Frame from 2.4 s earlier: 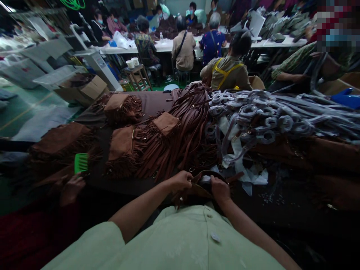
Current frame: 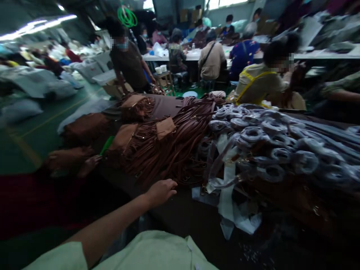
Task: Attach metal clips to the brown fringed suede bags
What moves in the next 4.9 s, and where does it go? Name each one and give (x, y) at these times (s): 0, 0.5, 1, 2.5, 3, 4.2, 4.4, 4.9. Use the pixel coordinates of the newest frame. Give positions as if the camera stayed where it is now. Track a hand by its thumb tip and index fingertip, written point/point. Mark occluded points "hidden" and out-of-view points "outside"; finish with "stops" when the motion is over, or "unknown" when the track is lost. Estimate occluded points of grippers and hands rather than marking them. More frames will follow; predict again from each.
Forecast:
brown fringed suede bag: (165, 128) (165, 128) (163, 126) (165, 209) (163, 205) (172, 220) (174, 211) (171, 216)
left hand: (175, 193)/(177, 188) (163, 144)/(160, 138) (151, 125)/(153, 125) (164, 223)/(171, 211) (171, 218)/(174, 215) (145, 202)/(148, 202) (145, 197)/(149, 197) (142, 199)/(149, 199)

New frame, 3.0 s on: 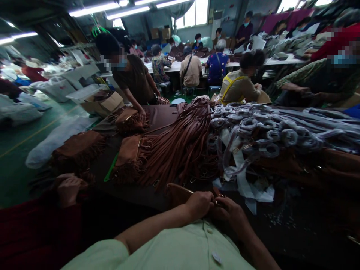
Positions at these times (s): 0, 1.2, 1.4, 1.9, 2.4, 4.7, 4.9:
brown fringed suede bag: (194, 201) (207, 212) (205, 204) (204, 209) (197, 210) (196, 201) (194, 203)
left hand: (212, 205)/(214, 202) (181, 200)/(182, 200) (180, 195)/(183, 195) (178, 198)/(184, 197) (176, 201)/(181, 199) (214, 215)/(215, 210) (215, 215)/(216, 214)
right hand: (219, 208)/(216, 201) (235, 215)/(231, 211) (234, 211)/(230, 207) (229, 216)/(226, 207) (217, 210)/(219, 215) (216, 201)/(213, 201) (216, 201)/(211, 200)

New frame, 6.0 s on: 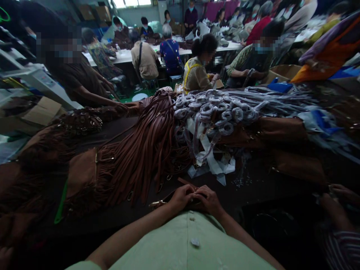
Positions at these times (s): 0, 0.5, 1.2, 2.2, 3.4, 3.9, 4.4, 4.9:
brown fringed suede bag: (188, 202) (201, 198) (201, 197) (199, 200) (195, 202) (193, 202) (189, 204) (185, 205)
left hand: (196, 194)/(195, 194) (198, 191)/(196, 191) (199, 192)/(198, 193) (199, 194)/(197, 195) (197, 197)/(195, 198) (196, 197)/(195, 197) (194, 197)/(194, 194) (193, 201)/(193, 195)
right hand: (195, 195)/(194, 195) (238, 181)/(236, 181) (240, 174)/(239, 175) unknown

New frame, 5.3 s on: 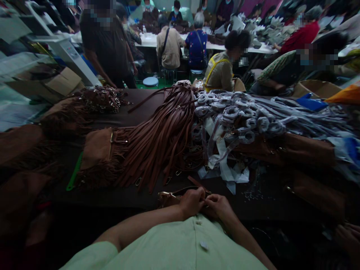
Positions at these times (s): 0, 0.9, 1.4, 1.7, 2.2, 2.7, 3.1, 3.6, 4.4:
brown fringed suede bag: (197, 205) (195, 205) (196, 202) (194, 202) (198, 193) (188, 195) (189, 197) (192, 199) (195, 199)
coiled strap in white wrapping: hidden hidden hidden hidden (207, 106) (200, 157) (189, 170) stops
left hand: (204, 203)/(204, 199) (203, 205)/(207, 205) (205, 195)/(206, 195) (204, 189)/(204, 188) (205, 110)/(202, 105) (193, 164)/(198, 159) (202, 181)/(205, 178) (203, 183)/(206, 182) (203, 184)/(203, 184)
right hand: (205, 200)/(205, 203) (206, 202)/(205, 203) (206, 198)/(204, 200) (207, 198)/(204, 201) (207, 196)/(203, 200) (207, 192)/(203, 194) (207, 193)/(204, 195) (209, 190)/(205, 192) (207, 189)/(204, 192)

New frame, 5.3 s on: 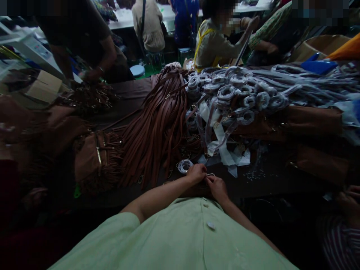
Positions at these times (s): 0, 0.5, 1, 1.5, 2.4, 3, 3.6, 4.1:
coiled strap in white wrapping: (185, 167) (185, 167) (185, 167) (185, 167) (185, 167) (185, 167) (186, 169) (193, 171)
left hand: (206, 176)/(206, 172) (205, 174)/(206, 173) (205, 174)/(206, 173) (207, 176)/(209, 175) (208, 178)/(206, 174) (208, 178)/(203, 173) (183, 168)/(181, 162) (188, 178)/(187, 168)
right hand: (206, 179)/(204, 179) (212, 179)/(210, 176) (216, 174)/(214, 172) (216, 172)/(215, 171) (209, 176)/(207, 176) (208, 178)/(205, 178) (203, 172)/(202, 172) (199, 171)/(199, 171)

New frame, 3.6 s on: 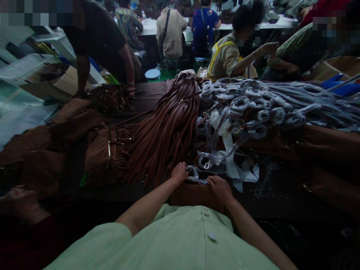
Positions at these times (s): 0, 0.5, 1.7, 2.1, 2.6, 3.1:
brown fringed suede bag: (196, 196) (194, 199) (179, 202) (177, 205) (181, 211) (197, 205)
coiled strap in white wrapping: (192, 174) (201, 176) (196, 201) hidden hidden hidden
left hand: (187, 173)/(186, 166) (192, 184)/(192, 174) (176, 197)/(179, 181) (176, 198)/(181, 195) (180, 203)/(180, 203) (179, 188)/(179, 189)
right hand: (209, 180)/(207, 179) (204, 178)/(204, 178) (203, 206)/(204, 205) (181, 193)/(187, 196) (185, 202)/(187, 203) (230, 200)/(231, 206)

